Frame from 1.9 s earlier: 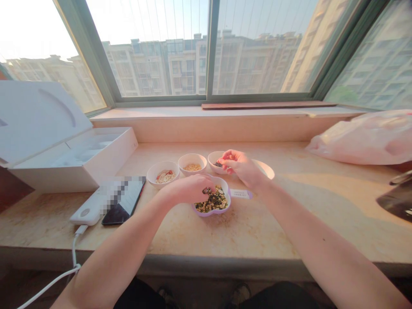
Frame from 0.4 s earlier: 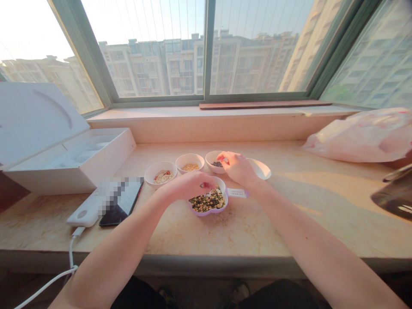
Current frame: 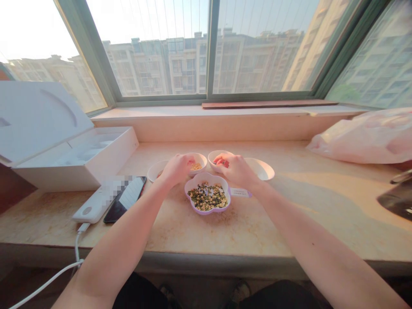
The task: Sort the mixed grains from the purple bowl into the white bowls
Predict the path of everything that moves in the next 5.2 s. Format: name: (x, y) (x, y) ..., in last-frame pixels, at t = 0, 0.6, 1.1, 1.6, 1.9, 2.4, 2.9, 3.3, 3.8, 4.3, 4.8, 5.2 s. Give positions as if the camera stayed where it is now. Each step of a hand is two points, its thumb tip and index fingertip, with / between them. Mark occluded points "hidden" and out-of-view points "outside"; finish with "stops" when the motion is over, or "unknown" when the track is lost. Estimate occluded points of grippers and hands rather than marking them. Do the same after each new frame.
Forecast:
black bean: hidden hidden (200, 190) (214, 162) (222, 157) hidden hidden hidden hidden hidden hidden hidden
yellow soybean: hidden hidden hidden hidden hidden hidden (214, 188) (202, 167) (191, 162) hidden hidden hidden
black bean: hidden hidden hidden hidden hidden hidden hidden hidden hidden (202, 185) (207, 171) (221, 156)
left hand: (190, 164)/(193, 170) (193, 168)/(195, 173) (193, 170)/(195, 174) (198, 168)/(204, 172) (207, 191)/(212, 196) (206, 189)/(211, 195) (206, 189)/(209, 196) (197, 171)/(201, 176) (187, 165)/(186, 172) (190, 165)/(190, 173) (193, 163)/(197, 167) (207, 185)/(214, 189)
right hand: (219, 165)/(213, 166) (208, 188)/(200, 194) (205, 191)/(199, 198) (216, 168)/(213, 169) (226, 160)/(221, 161) (224, 161)/(220, 160) (223, 161)/(219, 160) (215, 175)/(209, 176) (211, 184)/(203, 190) (209, 184)/(204, 192) (209, 174)/(206, 177) (227, 159)/(221, 160)

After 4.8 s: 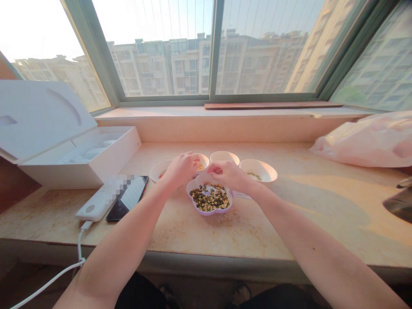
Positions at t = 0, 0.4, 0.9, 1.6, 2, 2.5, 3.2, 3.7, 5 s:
black bean: (209, 172) (223, 157) hidden hidden hidden hidden hidden hidden hidden
yellow soybean: hidden hidden hidden (215, 185) (209, 167) (206, 166) (208, 168) hidden hidden
left hand: (195, 164)/(199, 167) (208, 186)/(216, 190) (207, 187)/(214, 191) (206, 187)/(214, 192) (212, 170)/(207, 166) (210, 172)/(206, 168) (213, 170)/(208, 166) (209, 171)/(211, 173) (204, 176)/(215, 178)
right hand: (211, 175)/(208, 178) (229, 160)/(223, 161) (226, 163)/(218, 162) (223, 163)/(218, 163) (221, 164)/(218, 164) (221, 164)/(218, 164) (209, 173)/(207, 173) (219, 165)/(219, 171) (227, 166)/(226, 169)

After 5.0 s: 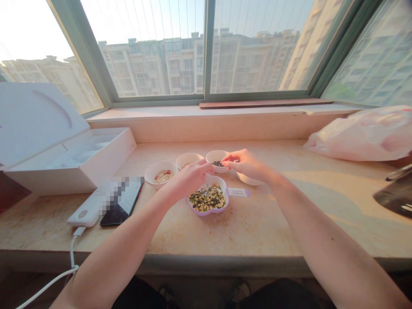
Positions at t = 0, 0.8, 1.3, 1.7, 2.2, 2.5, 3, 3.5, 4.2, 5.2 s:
yellow soybean: hidden hidden hidden (211, 185) (193, 161) hidden hidden hidden hidden hidden
yellow soybean: hidden hidden hidden hidden hidden hidden hidden hidden (210, 184) (187, 162)
left hand: (201, 176)/(212, 177) (209, 169)/(212, 168) (200, 185)/(203, 192) (202, 186)/(208, 192) (187, 162)/(195, 162) (187, 165)/(195, 163) (192, 167)/(196, 171) (201, 188)/(203, 196) (203, 186)/(207, 190) (184, 166)/(185, 172)
right hand: (223, 165)/(223, 168) (208, 170)/(210, 175) (225, 161)/(222, 162) (227, 160)/(221, 159) (219, 165)/(215, 167) (212, 185)/(204, 189) (210, 187)/(203, 194) (217, 175)/(210, 178) (217, 177)/(212, 180) (214, 197)/(208, 202)

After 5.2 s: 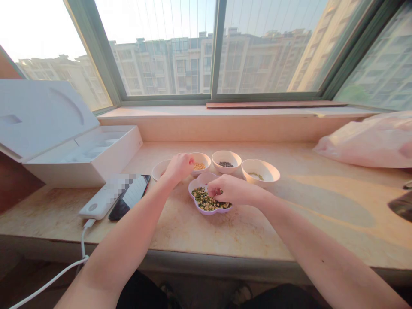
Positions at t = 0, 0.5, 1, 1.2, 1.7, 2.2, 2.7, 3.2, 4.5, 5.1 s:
black bean: (211, 195) (222, 161) hidden hidden hidden hidden hidden hidden hidden hidden
yellow soybean: hidden hidden hidden (216, 185) (218, 180) (195, 158) hidden hidden hidden hidden
left hand: (190, 165)/(191, 171) (198, 165)/(205, 167) (208, 187)/(214, 193) (208, 186)/(214, 193) (209, 179)/(216, 183) (190, 159)/(197, 161) (196, 162)/(201, 163) (201, 167)/(205, 166) (206, 165)/(212, 167) (213, 166)/(214, 171)
right hand: (219, 197)/(213, 201) (224, 164)/(222, 165) (230, 159)/(226, 158) (228, 159)/(225, 159) (227, 162)/(223, 162) (220, 172)/(218, 174) (221, 197)/(211, 200) (217, 198)/(212, 202) (217, 172)/(223, 169) (213, 168)/(219, 166)

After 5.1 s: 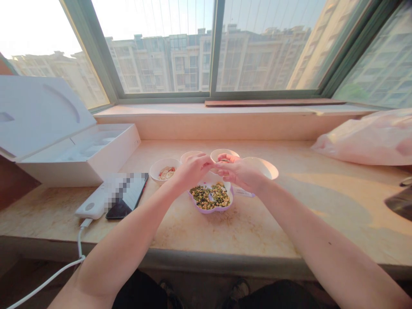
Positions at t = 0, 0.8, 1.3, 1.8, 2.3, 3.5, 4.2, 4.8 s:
black bean: hidden hidden (203, 185) (226, 157) hidden hidden hidden hidden
green mung bean: hidden hidden hidden hidden hidden (215, 170) (239, 156) (250, 158)
left hand: (212, 164)/(212, 169) (194, 162)/(200, 163) (199, 165)/(203, 168) (205, 180)/(206, 189) (202, 188)/(208, 194) (212, 166)/(214, 170) (205, 181)/(211, 187) (206, 182)/(212, 188)
right hand: (212, 166)/(217, 164) (214, 190)/(207, 192) (211, 188)/(209, 193) (226, 160)/(229, 158) (228, 159)/(225, 159) (211, 166)/(214, 165) (241, 158)/(238, 158) (255, 162)/(249, 161)

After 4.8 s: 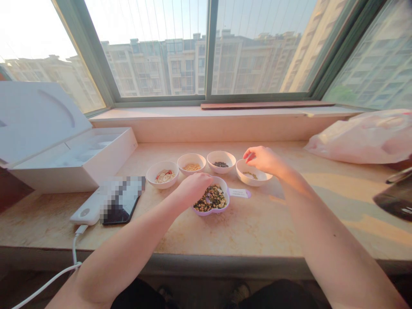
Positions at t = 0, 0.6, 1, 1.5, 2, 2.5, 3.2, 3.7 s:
yellow soybean: hidden (212, 186) (209, 177) (192, 162) hidden hidden hidden hidden
black bean: hidden hidden hidden hidden hidden hidden (199, 195) (217, 160)
left hand: (204, 184)/(209, 190) (205, 186)/(208, 192) (202, 179)/(206, 183) (187, 164)/(191, 167) (187, 163)/(188, 169) (193, 168)/(192, 175) (196, 167)/(195, 175) (197, 179)/(202, 187)
right hand: (251, 163)/(244, 162) (254, 166)/(244, 165) (251, 161)/(244, 160) (231, 161)/(228, 161) (208, 188)/(202, 190) (198, 202)/(199, 202) (202, 195)/(200, 198) (221, 161)/(215, 162)

